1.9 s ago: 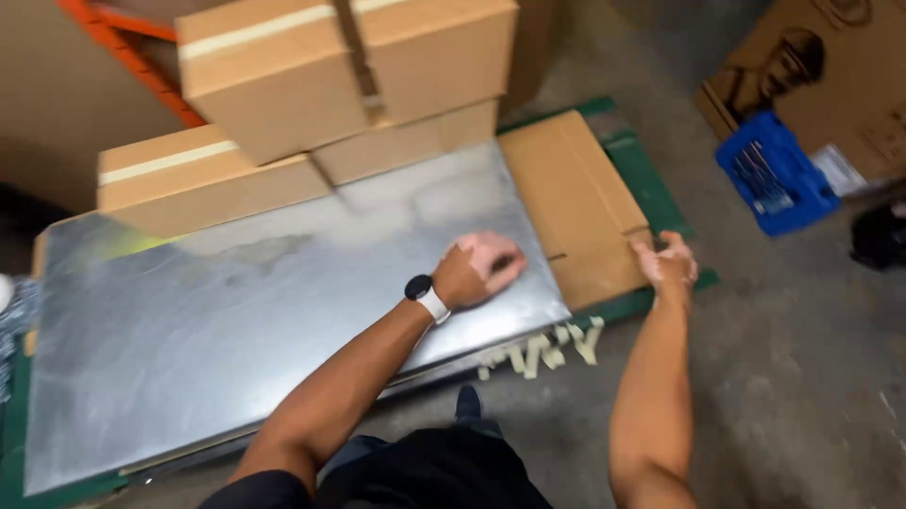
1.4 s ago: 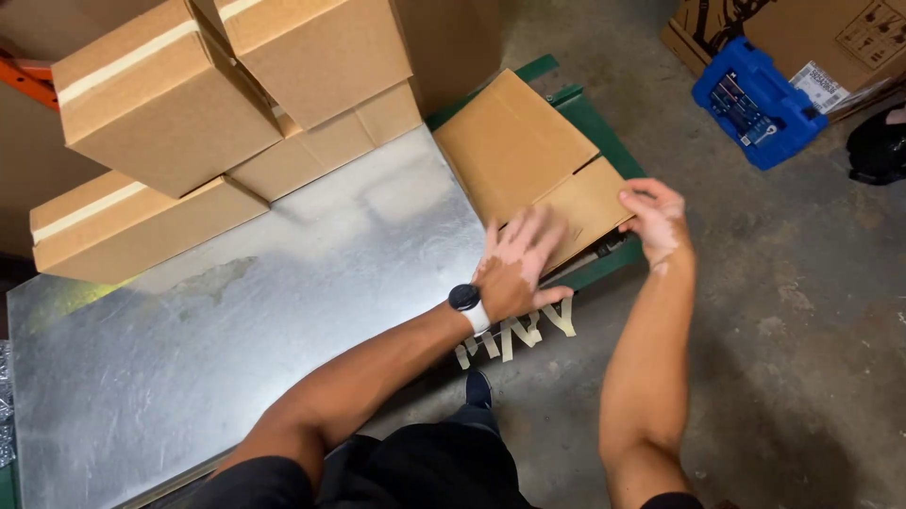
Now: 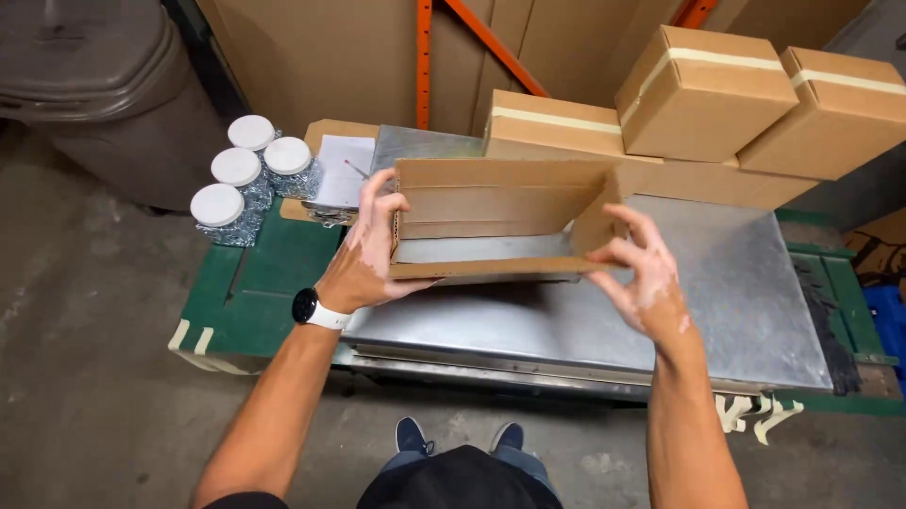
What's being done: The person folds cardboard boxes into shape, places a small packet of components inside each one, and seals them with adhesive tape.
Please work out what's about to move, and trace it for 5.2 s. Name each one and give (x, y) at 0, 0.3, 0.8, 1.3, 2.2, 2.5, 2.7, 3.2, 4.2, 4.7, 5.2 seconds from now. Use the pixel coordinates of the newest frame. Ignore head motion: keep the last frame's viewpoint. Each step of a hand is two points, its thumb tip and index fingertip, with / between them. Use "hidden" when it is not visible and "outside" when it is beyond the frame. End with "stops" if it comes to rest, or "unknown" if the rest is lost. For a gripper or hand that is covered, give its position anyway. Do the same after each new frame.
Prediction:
long cardboard box: (503, 223) (478, 203) (479, 270) (482, 267) (376, 293) (373, 288) (402, 283) (430, 302) (450, 282) (458, 280) (461, 278)
strip of masking tape: (202, 349) (202, 349) (202, 349) (202, 349) (229, 341) (233, 358) (302, 321) (422, 236) (449, 243) (458, 242) (480, 242)
left hand: (435, 286)/(410, 217) (452, 248)/(434, 184) (413, 257)/(411, 262) (411, 241)/(377, 212) (225, 343)/(225, 345) (227, 356)/(229, 367) (299, 342)/(295, 329) (394, 204)/(388, 200) (365, 228)/(364, 237) (384, 213)/(374, 231) (391, 219)/(367, 235)
right hand: (585, 271)/(591, 258) (570, 237)/(576, 223) (541, 271)/(575, 279) (482, 265)/(484, 228) (412, 251)/(429, 267) (409, 242)/(413, 232) (406, 242)/(414, 245) (403, 250)/(415, 260) (526, 257)/(532, 266) (526, 260)/(529, 267) (581, 261)/(597, 274)

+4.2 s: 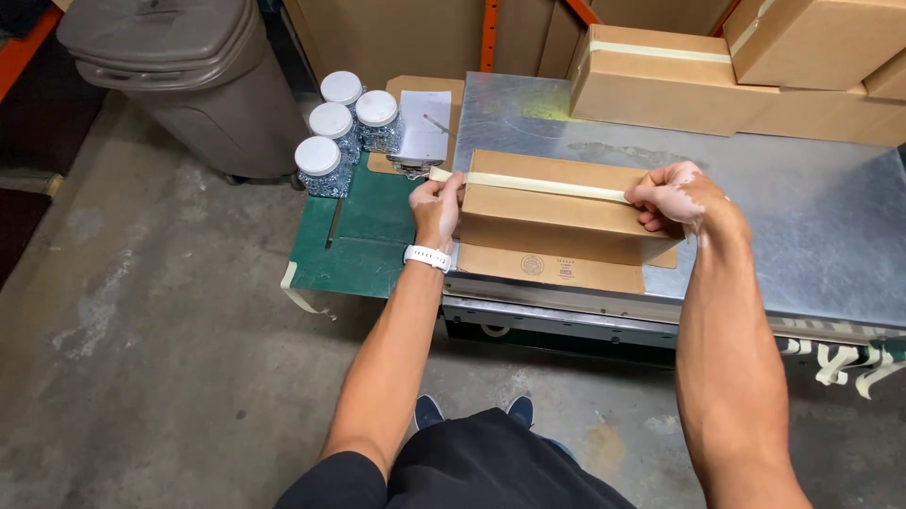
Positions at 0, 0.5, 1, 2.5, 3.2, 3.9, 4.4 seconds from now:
long cardboard box: (563, 215) (567, 213) (566, 211) (570, 211) (517, 187) (544, 207) (548, 210)
strip of masking tape: (545, 187) (558, 186) (586, 186) (575, 184) hidden hidden hidden
left hand: (463, 174)/(460, 184) (483, 158)/(468, 178) (489, 164)/(463, 181) (486, 163)/(474, 186) (403, 172)/(392, 182) (423, 194)/(424, 183) (349, 132)/(337, 135)
right hand: (626, 198)/(631, 208) (625, 202)/(627, 209) (686, 201)/(702, 214) (667, 177)/(704, 163) (609, 230)/(612, 262) (555, 261)/(570, 158) (563, 255)/(570, 172)

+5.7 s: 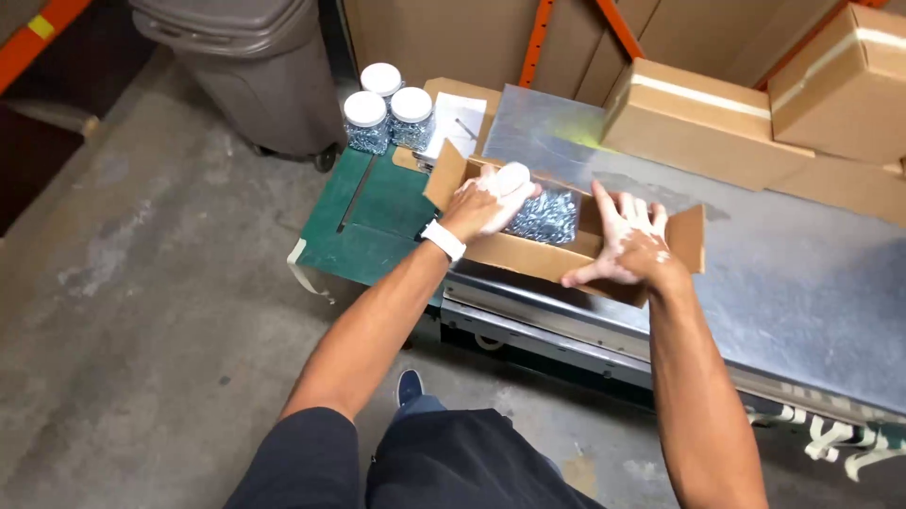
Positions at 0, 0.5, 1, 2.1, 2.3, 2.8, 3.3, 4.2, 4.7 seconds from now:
long cardboard box: (563, 233) (570, 225) (554, 215) (547, 223) (513, 212) (506, 210) (570, 229) (567, 229) (556, 219)
strip of masking tape: (296, 263) (296, 263) (296, 263) (296, 263) (305, 255) (300, 261) (484, 219) (549, 191) (539, 203)
left hand: (540, 184)/(504, 184) (494, 183)/(483, 148) (480, 240)/(472, 223) (325, 216)/(303, 204) (295, 248)/(298, 246) (298, 264)/(296, 275) (498, 197)/(498, 187) (476, 160)/(472, 165) (461, 181)/(458, 183)
right hand: (562, 289)/(597, 185) (558, 301)/(609, 205) (603, 279)/(630, 229) (502, 222)/(507, 205) (507, 216)/(510, 210) (516, 213)/(518, 197) (513, 185)/(519, 216) (623, 218)/(633, 233) (620, 220)/(634, 239)

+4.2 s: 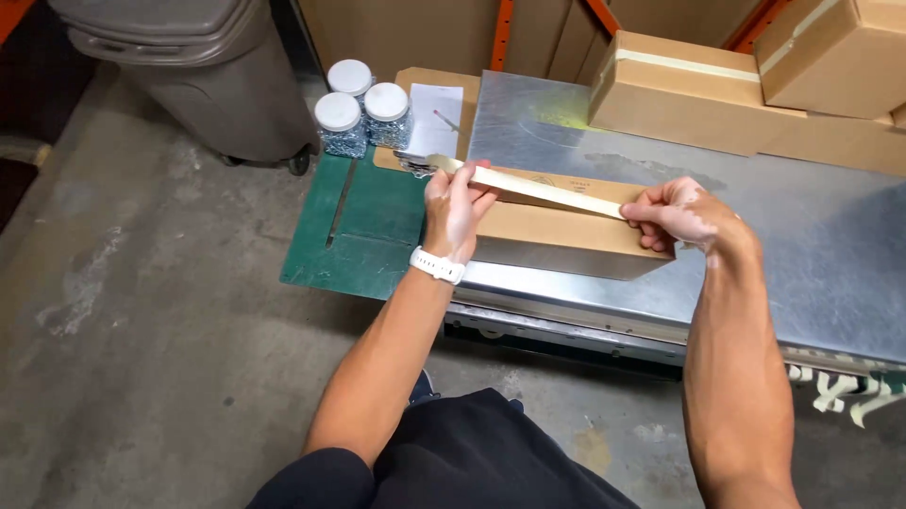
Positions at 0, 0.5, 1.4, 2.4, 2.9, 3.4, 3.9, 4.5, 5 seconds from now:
long cardboard box: (566, 226) (554, 219) (561, 219) (559, 218) (556, 218) (560, 217) (563, 216) (564, 223) (667, 196)
strip of masking tape: (545, 191) (536, 204) (546, 205) (571, 207) (563, 208) (564, 209) (564, 209) (567, 214) (669, 188)
left hand: (466, 167)/(461, 171) (451, 189)/(448, 190) (475, 185)/(445, 206) (475, 185)/(442, 205) (476, 186)/(441, 204) (477, 185)/(440, 203) (478, 185)/(444, 197) (473, 206)/(439, 191) (572, 179)/(552, 162)
right hand: (622, 209)/(634, 224) (620, 212)/(637, 231) (619, 220)/(626, 232) (703, 229)/(693, 230) (653, 233)/(649, 237) (683, 212)/(683, 209) (661, 234)/(661, 210) (674, 247)/(679, 225) (787, 220)/(754, 236)

